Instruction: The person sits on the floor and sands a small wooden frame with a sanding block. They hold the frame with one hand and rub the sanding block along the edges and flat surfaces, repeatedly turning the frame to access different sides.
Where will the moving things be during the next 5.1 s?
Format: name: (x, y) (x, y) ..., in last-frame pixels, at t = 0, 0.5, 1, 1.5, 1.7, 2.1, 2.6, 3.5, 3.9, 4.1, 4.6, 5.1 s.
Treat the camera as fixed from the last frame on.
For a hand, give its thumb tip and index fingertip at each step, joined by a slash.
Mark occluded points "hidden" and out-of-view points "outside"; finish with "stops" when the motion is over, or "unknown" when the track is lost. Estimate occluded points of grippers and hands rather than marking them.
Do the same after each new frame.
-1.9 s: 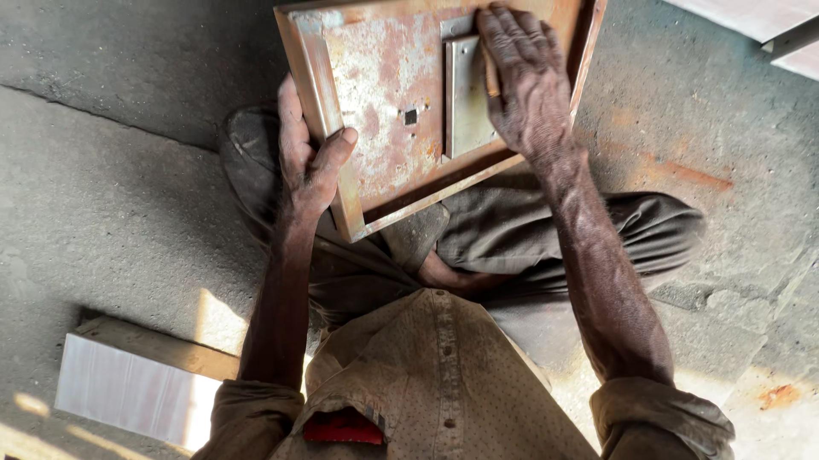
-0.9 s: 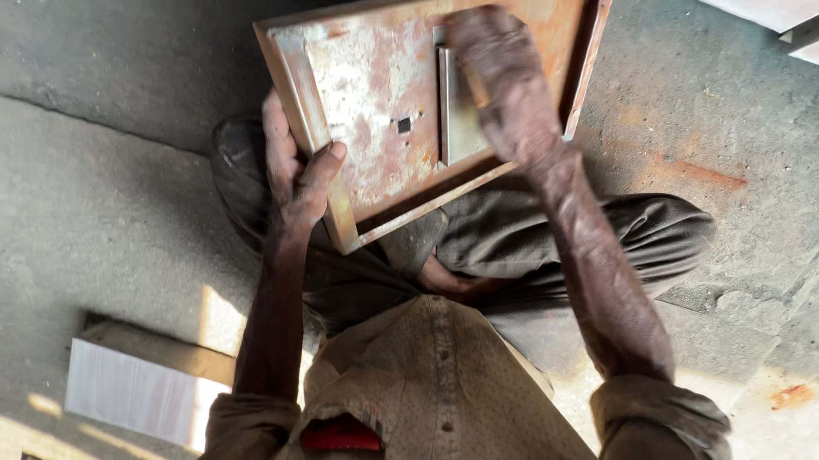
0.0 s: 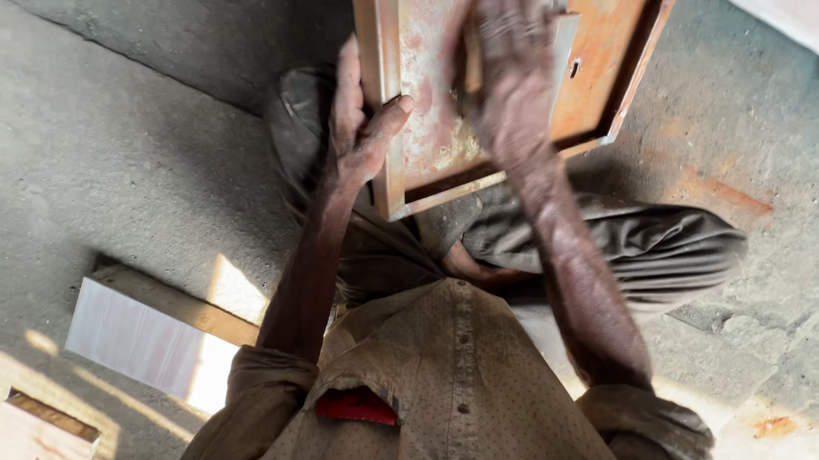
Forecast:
rusty orange rectangular frame panel with metal plate: (499, 70) (506, 59) (501, 60) (509, 64) (505, 65) (501, 68) (505, 63) (508, 71) (510, 71) (517, 68) (509, 72) (507, 72)
orange-brown sandpaper piece: (471, 61) (459, 67) (438, 109) (455, 131) (462, 141) (476, 160) (482, 94) (559, 120) (488, 119) (573, 115) (464, 187) (449, 152)
left hand: (409, 103)/(370, 29) (411, 91)/(374, 22) (412, 83)/(374, 17) (411, 75)/(372, 9) (405, 75)/(371, 14) (408, 67)/(376, 13) (410, 69)/(367, 14) (435, 75)/(388, 19) (433, 75)/(389, 13) (429, 88)/(403, 43) (426, 78)/(379, 15) (424, 74)/(387, 13)
right hand: (463, 78)/(464, 12) (439, 82)/(432, 22) (434, 111)/(416, 88) (434, 103)/(411, 73) (421, 124)/(399, 91) (474, 200)/(444, 162) (508, 139)/(494, 109) (563, 136)/(550, 136) (522, 124)/(504, 100) (594, 143)/(583, 122) (470, 212)/(448, 178) (460, 189)/(451, 154)

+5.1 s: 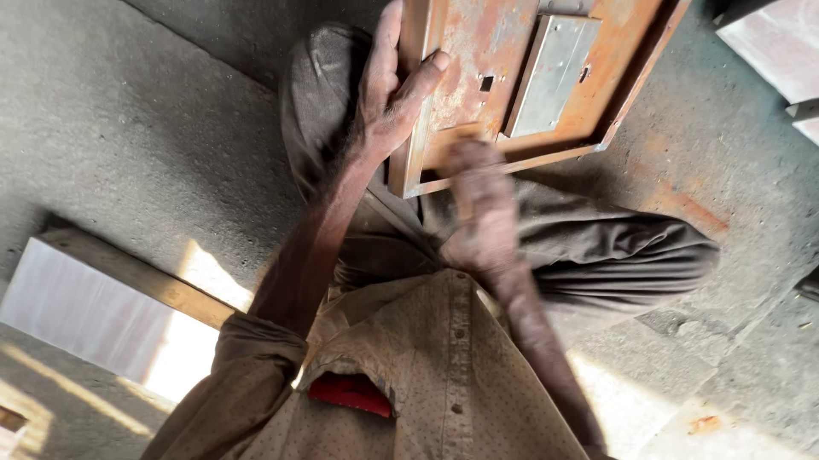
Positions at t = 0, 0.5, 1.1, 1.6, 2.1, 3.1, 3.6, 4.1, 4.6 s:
rusty orange rectangular frame panel with metal plate: (522, 70) (525, 70) (534, 63) (529, 70) (529, 67) (517, 66) (519, 74) (555, 151) (545, 167)
orange-brown sandpaper piece: (454, 144) (449, 135) (471, 38) (492, 54) (487, 43) (449, 91) (452, 157) (510, 207) (519, 211)
left hand: (442, 62)/outside (445, 56)/outside (443, 57)/outside (445, 62)/outside (437, 65)/outside (434, 58)/outside (434, 54)/outside (478, 217)/(450, 149) (469, 242)/(438, 181)
right hand: (460, 182)/(456, 146) (440, 145)/(433, 107) (476, 57)/(468, 10) (497, 90)/(499, 28) (488, 89)/(489, 20) (441, 174)/(440, 122) (472, 204)/(461, 162) (513, 220)/(524, 193) (522, 202)/(521, 195)

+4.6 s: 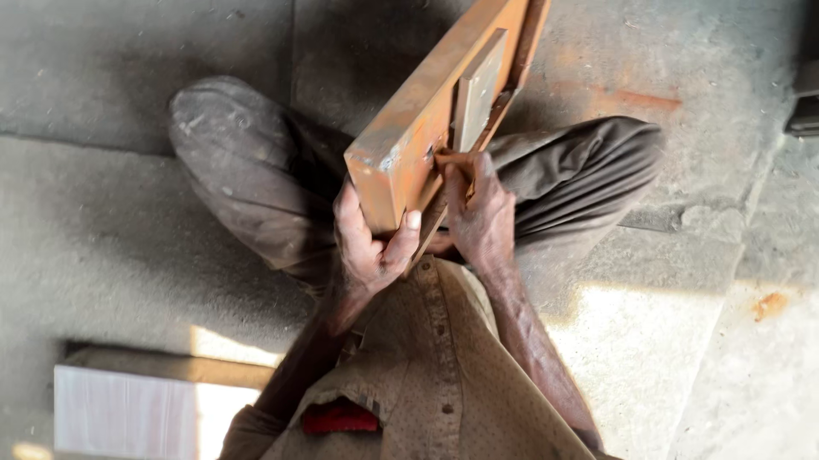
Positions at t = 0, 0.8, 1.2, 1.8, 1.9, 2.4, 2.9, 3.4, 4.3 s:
rusty orange rectangular frame panel with metal plate: (450, 121) (452, 112) (453, 111) (439, 98) (437, 100) (439, 100) (427, 98) (426, 98) (420, 94)
orange-brown sandpaper piece: (458, 171) (460, 167) (456, 156) (417, 164) (415, 166) (420, 191) (469, 180) (400, 135) (499, 115)
left hand: (417, 220)/(358, 176) (413, 208)/(356, 158) (410, 208)/(347, 157) (388, 183)/(326, 132) (389, 179)/(327, 130) (385, 172)/(325, 124) (373, 165)/(314, 119) (373, 172)/(311, 126) (359, 156)/(296, 105)
right hand: (456, 162)/(454, 156) (456, 157)/(458, 152) (462, 166)/(458, 161) (413, 178)/(428, 133) (410, 189)/(417, 146) (417, 201)/(414, 164) (442, 173)/(433, 135) (413, 150)/(414, 110) (500, 134)/(496, 91)

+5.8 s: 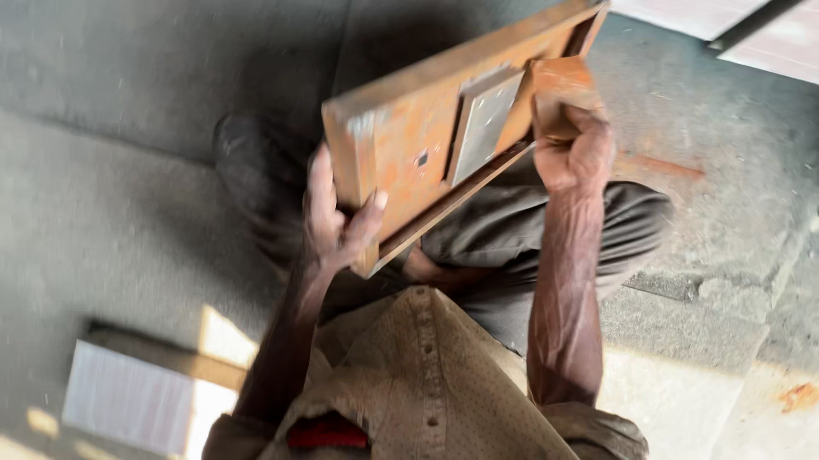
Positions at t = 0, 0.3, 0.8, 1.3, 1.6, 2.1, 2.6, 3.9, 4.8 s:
rusty orange rectangular frame panel with metal plate: (454, 134) (478, 146) (479, 129) (491, 145) (482, 141) (480, 134) (472, 127) (453, 120) (438, 103)
orange-brown sandpaper piece: (563, 96) (583, 81) (460, 140) (580, 141) (548, 126) (519, 131) (574, 97) (499, 161) (469, 99)
left hand: (380, 197)/(339, 136) (401, 211)/(356, 145) (405, 192)/(353, 123) (415, 209)/(377, 135) (396, 191)/(354, 118) (389, 188)/(354, 116) (378, 169)/(335, 97) (364, 144)/(315, 81) (346, 117)/(292, 55)
right hand: (579, 104)/(578, 77) (595, 68)/(591, 56) (480, 139)/(469, 109) (586, 162)/(605, 129) (559, 134)/(540, 96) (539, 152)/(522, 114) (571, 110)/(557, 78) (517, 144)/(518, 124) (458, 130)/(471, 85)

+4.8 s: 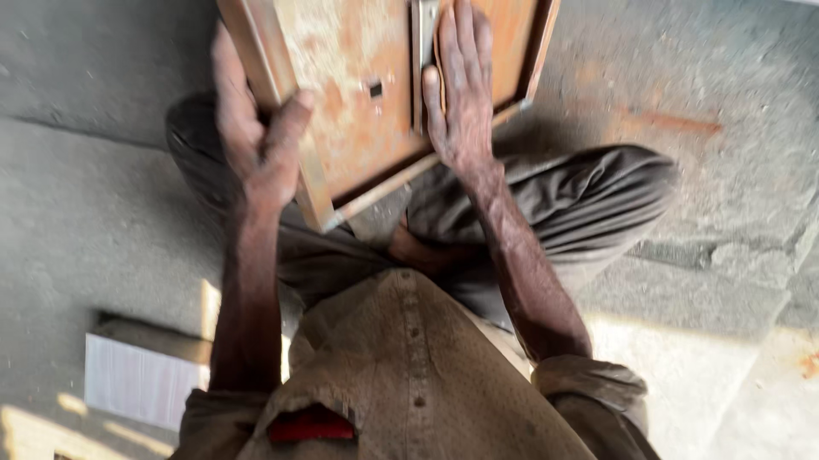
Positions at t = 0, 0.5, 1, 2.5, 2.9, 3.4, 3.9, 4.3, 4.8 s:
rusty orange rectangular frame panel with metal plate: (403, 70) (402, 65) (394, 72) (411, 39) (414, 36) (422, 48) (408, 61) (399, 80) (398, 81)
orange-brown sandpaper piece: (444, 61) (430, 111) (450, 63) (543, 80) (501, 82) (488, 118) (557, 102) (519, 43) (507, 23)
left hand: (303, 94)/(233, 29) (303, 91)/(231, 17) (298, 85)/(228, 15) (332, 30)/(319, 68) (404, 55)/outside (403, 63)/outside (327, 81)/(251, 18) (308, 117)/(243, 64) (305, 120)/(254, 65)
right hand: (434, 98)/(445, 45) (414, 128)/(420, 78) (442, 96)/(450, 46) (511, 81)/(547, 61) (470, 78)/(524, 54) (465, 102)/(499, 87) (563, 115)/(566, 116) (508, 54)/(517, 26) (494, 67)/(499, 18)

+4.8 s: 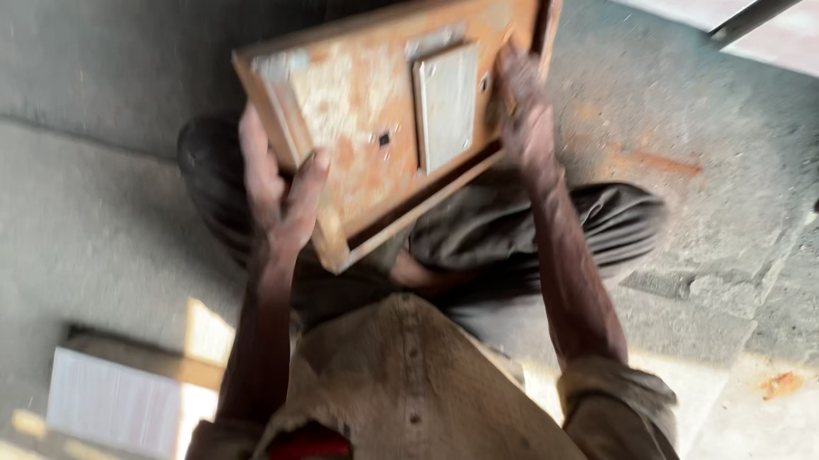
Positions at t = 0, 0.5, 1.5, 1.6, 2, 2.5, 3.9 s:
rusty orange rectangular frame panel with metal plate: (412, 118) (412, 115) (417, 108) (417, 105) (419, 106) (432, 122) (448, 151)
orange-brown sandpaper piece: (509, 64) (494, 107) (470, 168) (470, 177) (455, 182) (478, 204) (446, 208)
left hand: (321, 150)/(270, 93) (318, 142)/(257, 85) (334, 122)/(270, 65) (332, 125)/(271, 68) (333, 123)/(271, 63) (362, 156)/(294, 92) (388, 216)/(331, 153)
right hand: (495, 103)/(502, 58) (498, 128)/(490, 95) (489, 195)/(471, 166) (475, 204)/(451, 169) (474, 194)/(445, 159) (479, 214)/(483, 176) (445, 206)/(453, 185)

